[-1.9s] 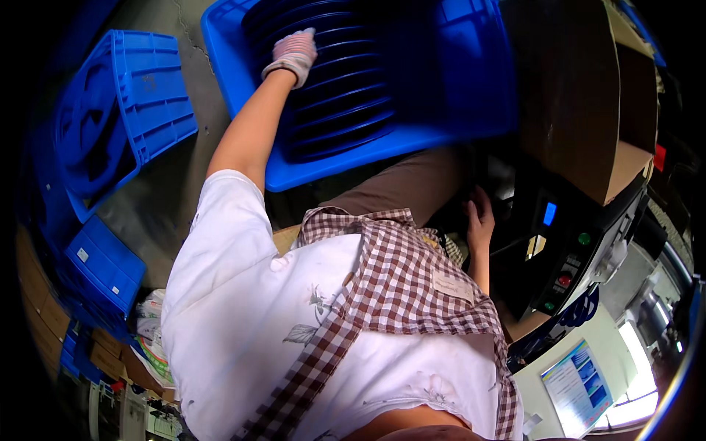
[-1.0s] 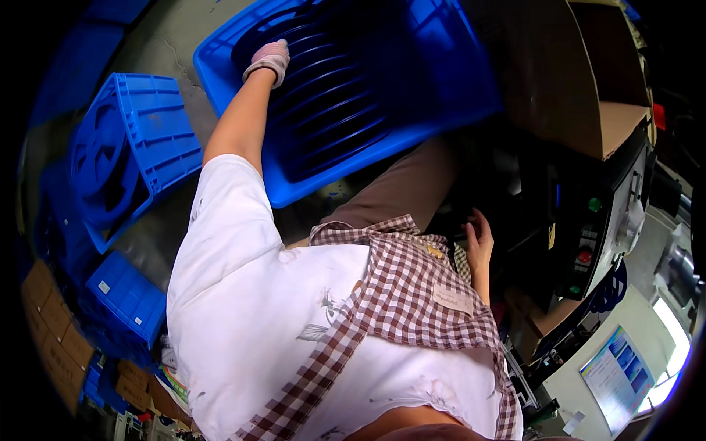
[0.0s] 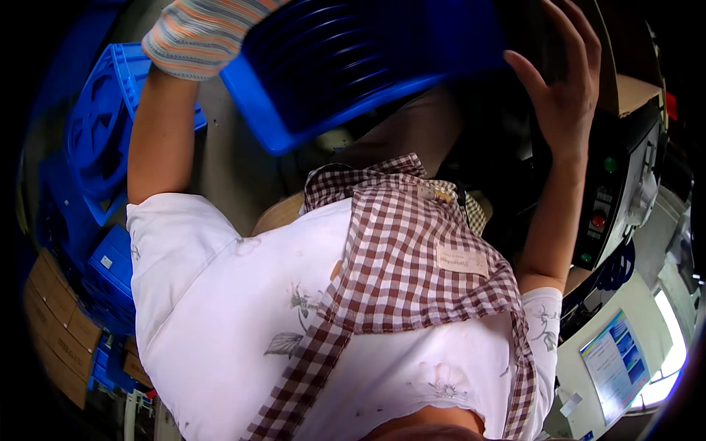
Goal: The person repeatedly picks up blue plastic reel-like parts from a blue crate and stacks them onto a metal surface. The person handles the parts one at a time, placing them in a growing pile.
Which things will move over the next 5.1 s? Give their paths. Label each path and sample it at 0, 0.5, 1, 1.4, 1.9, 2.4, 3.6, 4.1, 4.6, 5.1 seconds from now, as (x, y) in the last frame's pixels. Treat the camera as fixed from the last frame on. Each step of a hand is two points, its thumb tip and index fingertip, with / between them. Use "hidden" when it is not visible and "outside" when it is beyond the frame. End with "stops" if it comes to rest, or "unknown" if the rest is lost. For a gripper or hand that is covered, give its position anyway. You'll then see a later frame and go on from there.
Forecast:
blue plastic reel: (408, 17) (439, 44) (387, 107) (360, 98) (348, 93) (348, 93) hidden hidden hidden hidden
blue spoked reel half with hub: hidden hidden hidden hidden hidden hidden (468, 303) (468, 307) (491, 346) (505, 352)
blue spoked reel half: hidden hidden hidden hidden hidden hidden hidden hidden (569, 1) outside
left hand: outside (308, 64)/(311, 48) (327, 94)/(329, 75) (315, 83)/(320, 75) (346, 96)/(350, 80) (312, 98)/(313, 93) (489, 105)/(497, 105) (527, 126)/(538, 132) outside outside
right hand: (523, 43)/(547, 10) (531, 64)/(532, 51) (454, 108)/(454, 100) (356, 122)/(348, 116) (432, 119)/(424, 108) (452, 134)/(447, 123) (471, 312)/(467, 321) (465, 312)/(459, 311) (487, 354)/(495, 332) (497, 362)/(506, 337)

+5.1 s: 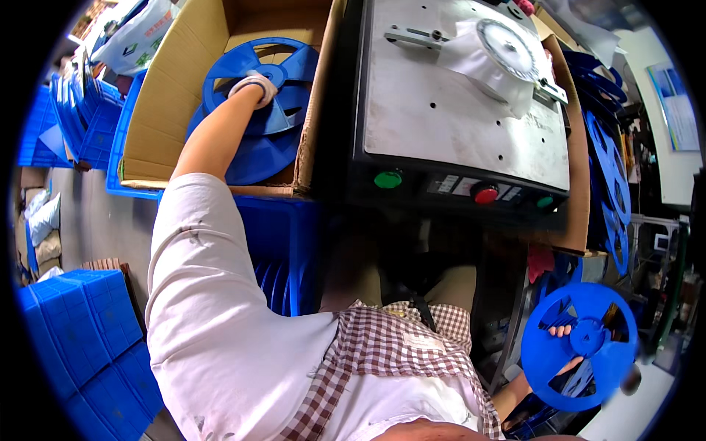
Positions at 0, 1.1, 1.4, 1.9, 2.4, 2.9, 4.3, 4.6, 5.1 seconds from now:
blue spoked reel half with hub: (582, 342) (539, 268) (553, 308) (442, 302) (438, 303) (456, 308) (563, 62) (572, 64) (580, 90)
blue spoked reel half: (265, 83) (432, 221) (482, 280) (369, 251) (365, 259) (383, 275) (539, 74) (547, 75) (560, 111)
left hand: (262, 108)/(253, 94) (380, 309)/(394, 252) (445, 336)/(450, 289) (431, 300)/(426, 249) (436, 299)/(439, 253) (443, 299)/(437, 247) (439, 47)/(454, 24) (451, 60)/(458, 37) (395, 174)/(372, 115)
right hand: (581, 356)/(574, 330) (537, 294)/(499, 276) (523, 309)/(513, 266) (467, 322)/(503, 263) (470, 320)/(493, 261) (474, 318)/(494, 263) (592, 68)/(590, 22) (589, 74)/(588, 24) (596, 221)/(621, 200)

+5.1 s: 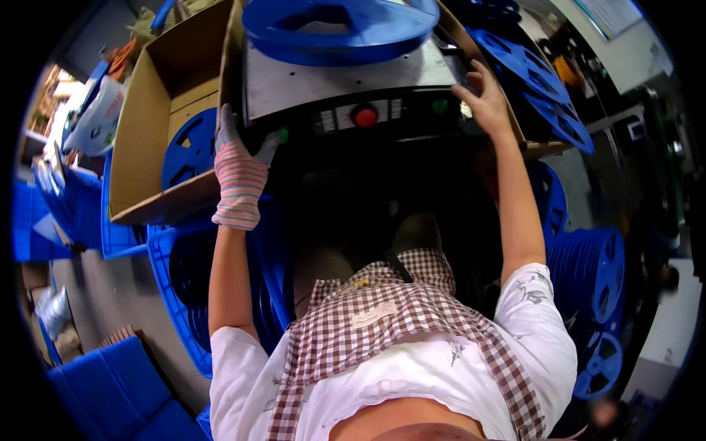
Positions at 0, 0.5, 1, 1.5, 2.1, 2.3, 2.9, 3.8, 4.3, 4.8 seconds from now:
blue spoked reel half: (609, 276) (609, 276) (612, 268) (634, 288) (620, 282) (618, 269) (605, 262) (599, 261) (599, 259) (613, 258)
stack of blue reel halves: (587, 276) (587, 276) (587, 276) (587, 276) (587, 276) (587, 276) (588, 268) (584, 267) (586, 264) (600, 265)
left hand: (263, 129)/(234, 102) (262, 139)/(240, 115) (447, 222)/(462, 214) (468, 248)/(480, 243) (505, 243)/(517, 236) (554, 216)/(566, 215) (602, 216)/(586, 211) (601, 220)/(582, 221) (598, 216)/(580, 222) (624, 210)/(626, 216)
right hand: (449, 85)/(467, 59) (433, 138)/(442, 119) (586, 285)/(596, 284) (636, 350)/(633, 342) (627, 293)/(632, 293) (600, 277)/(605, 274) (598, 322)/(590, 317) (613, 301)/(598, 299) (616, 296)/(604, 293) (643, 291)/(635, 280)

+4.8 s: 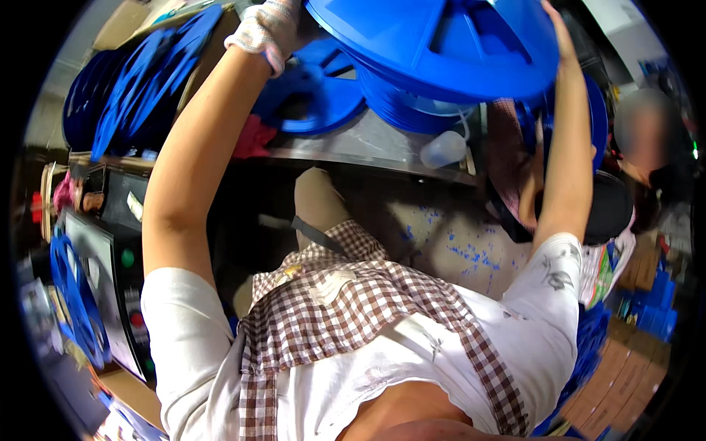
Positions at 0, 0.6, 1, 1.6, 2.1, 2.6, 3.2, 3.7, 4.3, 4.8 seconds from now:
blue spoked reel half: (436, 22) (203, 353) (140, 406) (123, 359) hidden hidden hidden hidden hidden hidden
stack of blue reel halves: (430, 50) (213, 336) (149, 397) (134, 350) (121, 373) stops
stack of blue reel halves: (414, 110) (414, 110) (414, 110) (414, 110) (414, 110) (420, 70) (424, 81) (418, 80) (432, 55) (388, 12)
left hand: outside (196, 415)/(191, 386) outside (148, 394)/(157, 389) (176, 386)/(159, 370) (368, 120)/(344, 115) (392, 82)/(358, 102) (388, 87)/(359, 95) (409, 77)/(365, 80) (345, 58)/(303, 49)
right hand: (540, 2)/outside (148, 250)/(159, 224) (85, 353)/(99, 364) (82, 340)/(82, 332) (180, 304)/(171, 294) (461, 50)/(476, 41) (462, 46)/(473, 58) (459, 45)/(460, 58) (478, 17)/(474, 24) outside

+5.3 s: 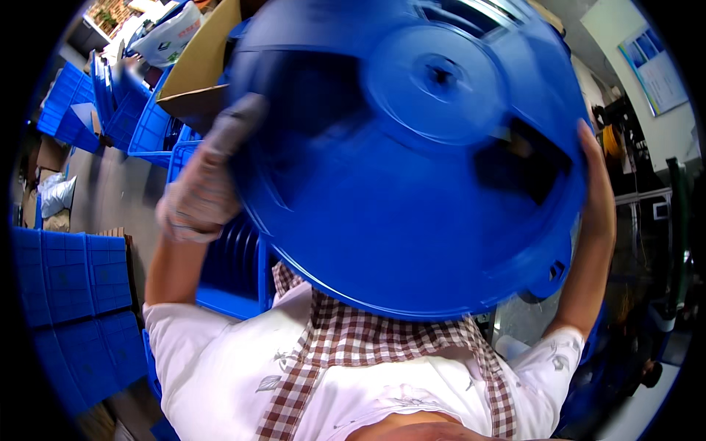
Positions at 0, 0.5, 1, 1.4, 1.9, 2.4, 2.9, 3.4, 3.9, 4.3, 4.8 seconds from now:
blue spoked reel half with hub: (454, 3) (454, 3) (454, 3) (454, 3) (454, 3) (435, 3) (261, 120) (237, 179) (239, 181) (235, 195) (227, 215)
blue spoked reel half: (449, 17) (449, 17) (449, 17) (449, 17) (449, 17) (431, 13) (267, 128) (240, 185) (243, 190) (239, 203) (233, 222)
stack of blue reel halves: (410, 138) (255, 34) (265, 49) (272, 53) stops
left hand: (210, 136)/(232, 119) (186, 48)/(196, 47) (218, 64)/(208, 58) (273, 61)/(246, 48) (255, 69)/(248, 44) (263, 124)/(258, 99) (135, 207)/(121, 191) (167, 194)/(155, 175) (266, 257)/(252, 253) (290, 262)/(268, 260) (282, 268)/(273, 261)
right hand: (583, 129)/(565, 114) outside (316, 24)/(323, 14) (323, 123)/(310, 104) (463, 119)/(460, 102) (477, 7)/outside (337, 52)/(323, 56) (260, 119)/(241, 121) (251, 149)/(245, 148) (249, 156)/(240, 157) (237, 168)/(225, 174)

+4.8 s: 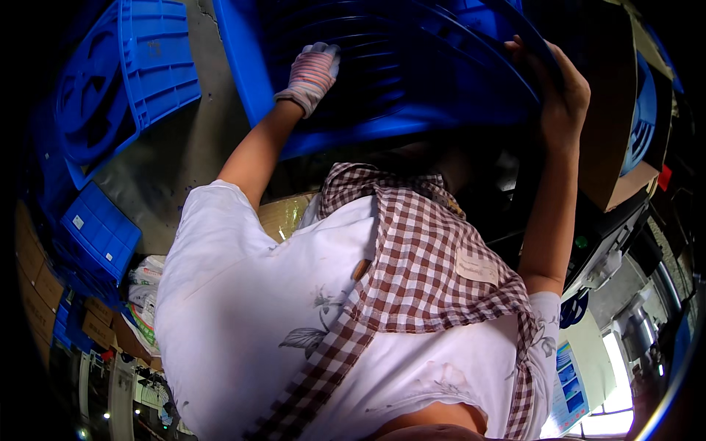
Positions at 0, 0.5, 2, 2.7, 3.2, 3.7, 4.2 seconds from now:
blue spoked reel half with hub: (463, 39) (387, 26) (347, 60) stops
blue spoked reel half: (452, 47) (384, 35) (345, 49) stops
left hand: (332, 63)/(335, 48) (322, 46)/(311, 38) (328, 39)/(317, 36) (317, 52)/(317, 28) (356, 56)/(354, 28) (305, 34)/(293, 11) (304, 13)/outside
right hand: (531, 57)/(521, 34) (447, 9)/outside (484, 158)/(490, 142) (490, 164)/(495, 149) (488, 168)/(494, 154) (476, 191)/(483, 178) (467, 211)/(474, 200)

